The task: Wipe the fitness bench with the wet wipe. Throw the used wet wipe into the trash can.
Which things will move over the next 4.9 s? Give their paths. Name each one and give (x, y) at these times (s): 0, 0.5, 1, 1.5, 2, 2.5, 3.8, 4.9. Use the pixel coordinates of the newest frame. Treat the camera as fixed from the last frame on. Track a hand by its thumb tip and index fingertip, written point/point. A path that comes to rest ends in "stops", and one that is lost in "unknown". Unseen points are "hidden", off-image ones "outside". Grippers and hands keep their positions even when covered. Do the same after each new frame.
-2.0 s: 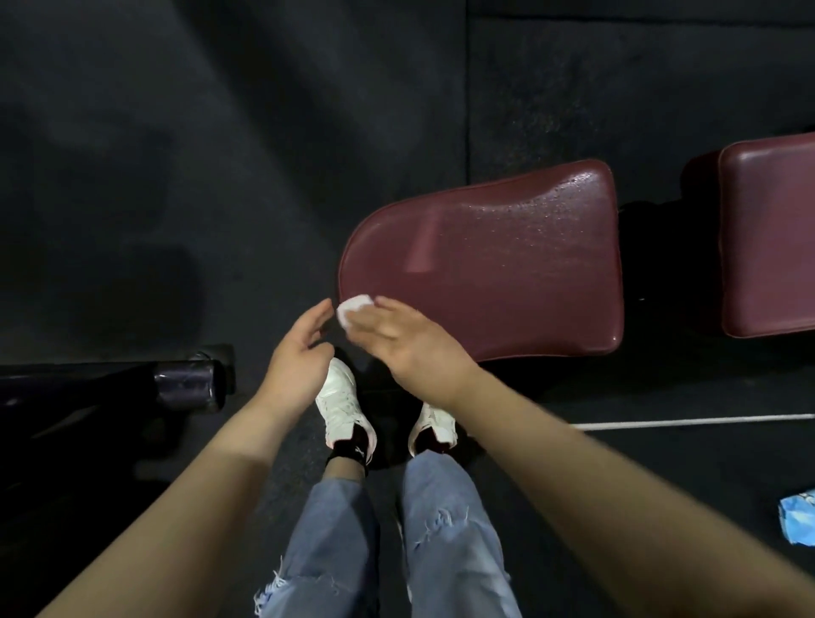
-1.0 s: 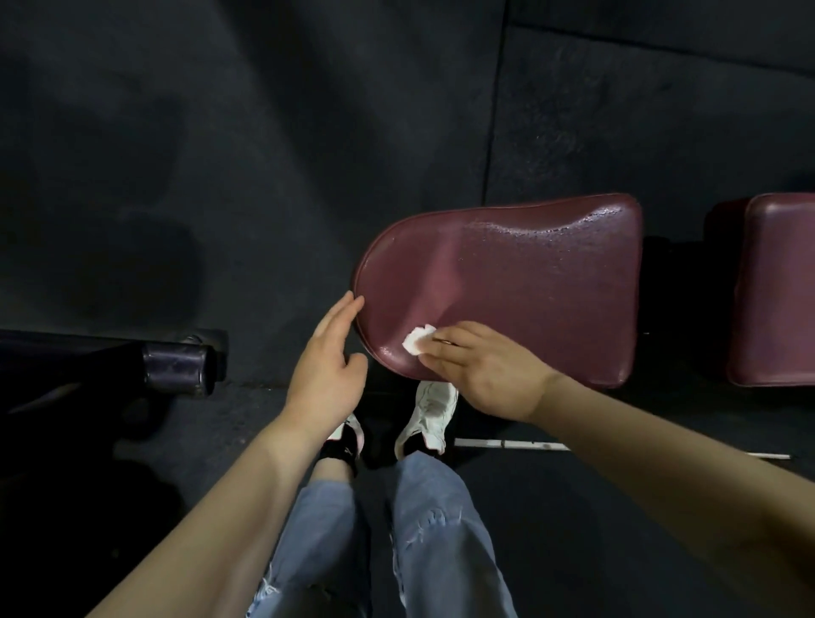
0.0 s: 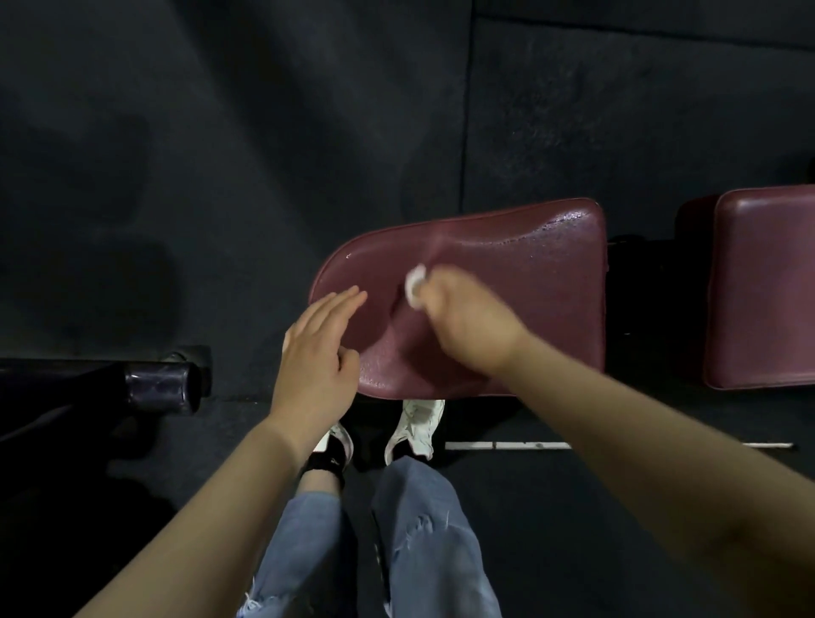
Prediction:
crumpled white wet wipe: (415, 284) (459, 360) (488, 348) (535, 352) (574, 280) (578, 208) hidden outside
left hand: (339, 352)/(361, 292) (372, 334)/(403, 278) (395, 332)/(427, 277) (416, 338)/(448, 281) (421, 337)/(454, 281) (420, 336)/(455, 281) unknown
right hand: (427, 300)/(422, 300) (472, 375)/(455, 355) (508, 375)/(488, 348) (545, 370)/(542, 361) (572, 306)/(579, 298) (598, 193)/(596, 193) unknown

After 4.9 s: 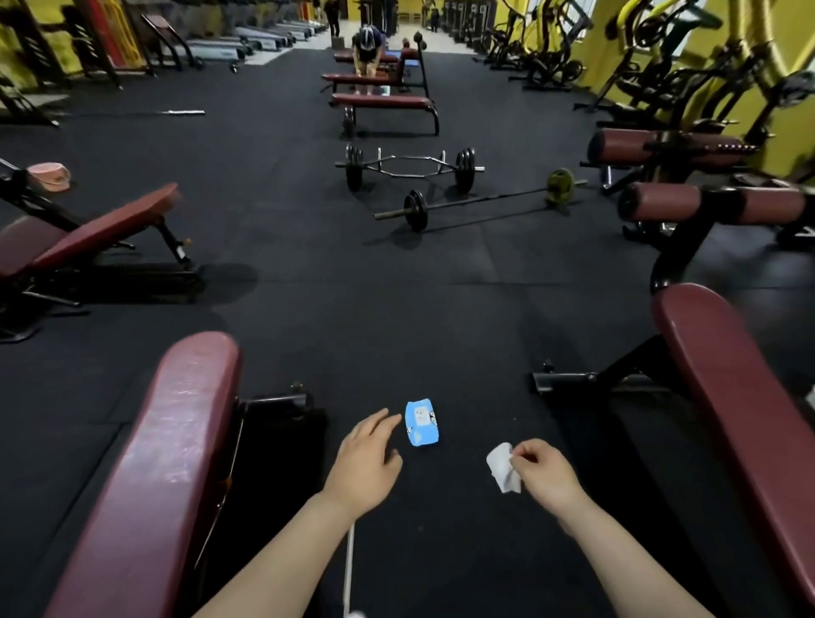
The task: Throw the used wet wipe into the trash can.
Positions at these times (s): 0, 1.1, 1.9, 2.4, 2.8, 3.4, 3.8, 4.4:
crumpled white wet wipe: (503, 468) (483, 338) (456, 401) (458, 397) (473, 350) (493, 253) (506, 224) (526, 186)
blue penguin wet wipe package: (422, 422) (422, 422) (421, 422) (422, 418) (427, 370) (434, 265) (455, 233) (474, 200)
left hand: (393, 448)/(396, 409) (428, 339)/(423, 336) (433, 410)/(415, 416) (430, 407)/(414, 404) (430, 356)/(419, 352) (435, 250)/(432, 242) (453, 215)/(457, 209) (476, 181)/(479, 180)
right hand: (518, 463)/(511, 465) (489, 335)/(487, 337) (461, 398)/(459, 398) (462, 396)/(461, 395) (479, 349)/(477, 347) (500, 251)/(498, 250) (513, 222)/(511, 224) (532, 184)/(529, 185)

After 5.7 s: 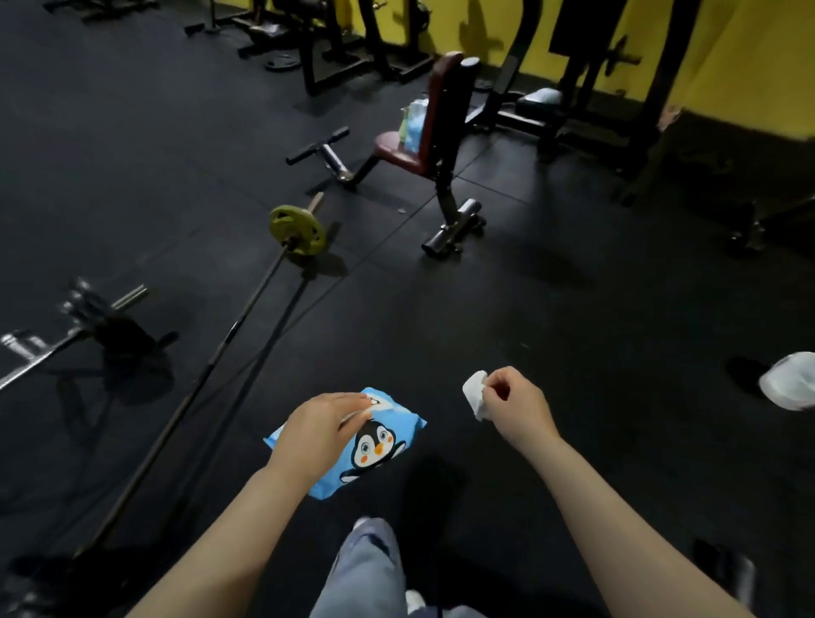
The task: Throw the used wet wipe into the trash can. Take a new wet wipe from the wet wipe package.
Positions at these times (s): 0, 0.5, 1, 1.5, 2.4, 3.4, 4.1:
crumpled white wet wipe: (475, 394) (581, 285) (724, 264) outside outside hidden hidden
blue penguin wet wipe package: (359, 441) (476, 261) (618, 208) (736, 175) outside outside outside
left hand: (366, 414)/(369, 403) (489, 245)/(494, 244) (634, 195)/(642, 197) (759, 159)/(763, 168) outside outside outside
right hand: (488, 389)/(483, 388) (593, 289)/(588, 286) (737, 267)/(734, 263) outside outside outside outside

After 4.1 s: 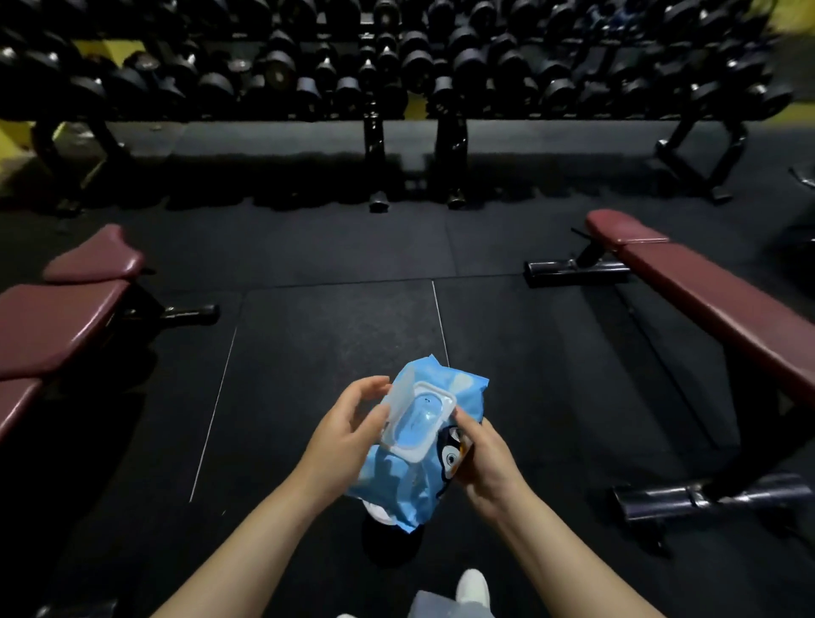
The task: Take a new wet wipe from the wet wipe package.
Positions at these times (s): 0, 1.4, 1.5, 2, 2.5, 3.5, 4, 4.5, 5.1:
blue penguin wet wipe package: (418, 440) (633, 399) (629, 391) (597, 376) (622, 355) (628, 371) (621, 375) (610, 374) (585, 371)
left hand: (387, 404)/(392, 380) (642, 384)/(597, 369) (635, 380)/(599, 361) (596, 360)/(572, 347) (623, 349)/(602, 328) (623, 367)/(612, 344) (618, 362)/(603, 344) (605, 366)/(591, 344) (575, 370)/(564, 345)
right hand: (445, 408)/(439, 408) (685, 361)/(683, 345) (662, 376)/(656, 361) (663, 397)/(658, 395) (676, 342)/(677, 350) (654, 378)/(663, 385) (656, 378)/(665, 381) (641, 380)/(659, 389) (653, 365)/(667, 374)

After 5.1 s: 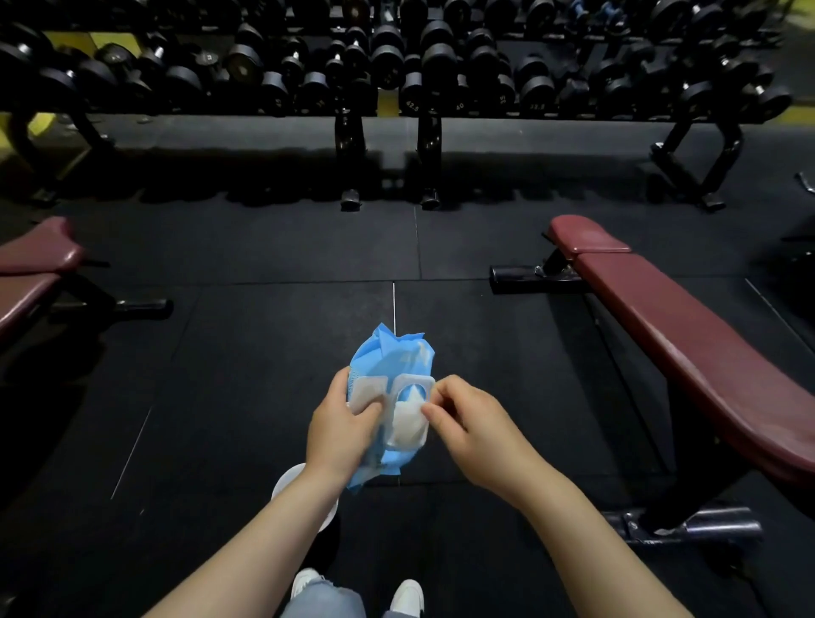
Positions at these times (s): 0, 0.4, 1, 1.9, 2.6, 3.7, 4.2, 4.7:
blue penguin wet wipe package: (388, 403) (371, 400) (376, 402) (351, 385) (387, 419) (358, 414) (358, 424) (362, 416)
white wet wipe sheet: (407, 419) (439, 392) (433, 384) (450, 344) (392, 383) (456, 442) (485, 443) (456, 451)
folded white wet wipe: hidden hidden hidden hidden hidden (376, 392) (432, 389) (393, 414)
left hand: (377, 401)/(370, 372) (364, 381)/(353, 368) (346, 398)/(373, 385) (322, 373)/(354, 367) (385, 389)/(389, 375) (365, 400)/(357, 372) (349, 407)/(346, 389) (355, 398)/(349, 373)
right hand: (422, 405)/(433, 418) (449, 384)/(454, 393) (446, 370)/(447, 382) (469, 344)/(471, 345) (386, 393)/(390, 398) (409, 385)/(420, 386) (467, 378)/(435, 375) (403, 404)/(409, 393)

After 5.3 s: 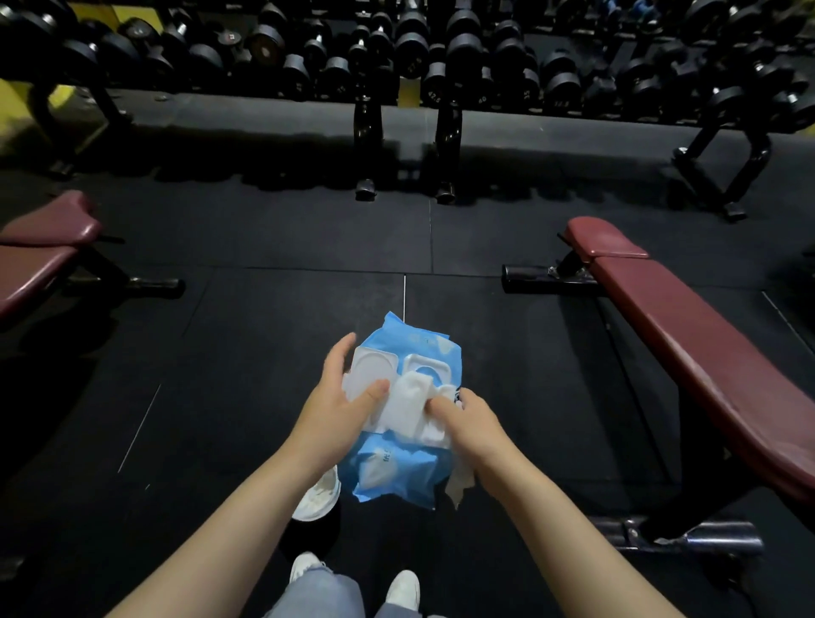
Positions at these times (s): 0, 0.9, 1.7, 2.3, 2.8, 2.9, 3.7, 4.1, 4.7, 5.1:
blue penguin wet wipe package: (401, 410) (402, 421) (397, 420) (395, 431) (401, 429) (400, 420) (393, 423) (400, 424) (405, 424) (403, 431)
white wet wipe sheet: (458, 482) (451, 476) (486, 467) (469, 473) (455, 477) (472, 485) hidden hidden hidden (476, 482)
folded white wet wipe: (410, 408) (422, 413) (464, 411) (420, 434) (423, 423) (427, 416) hidden hidden hidden hidden
left hand: (383, 378)/(361, 330) (385, 371)/(402, 370) (378, 367)/(392, 368) (387, 379)/(401, 379) (388, 368)/(402, 370) (387, 368)/(401, 370) (391, 371)/(405, 375) (386, 369)/(400, 372) (384, 368)/(397, 371) (381, 372)/(394, 377)
right hand: (425, 401)/(426, 405) (435, 400)/(434, 382) (465, 380)/(443, 372) (417, 421)/(410, 419) (425, 413)/(414, 402) (439, 422)/(430, 402) (412, 419)/(420, 427) (413, 435)/(409, 404) (427, 427)/(415, 413) (462, 403)/(464, 390)

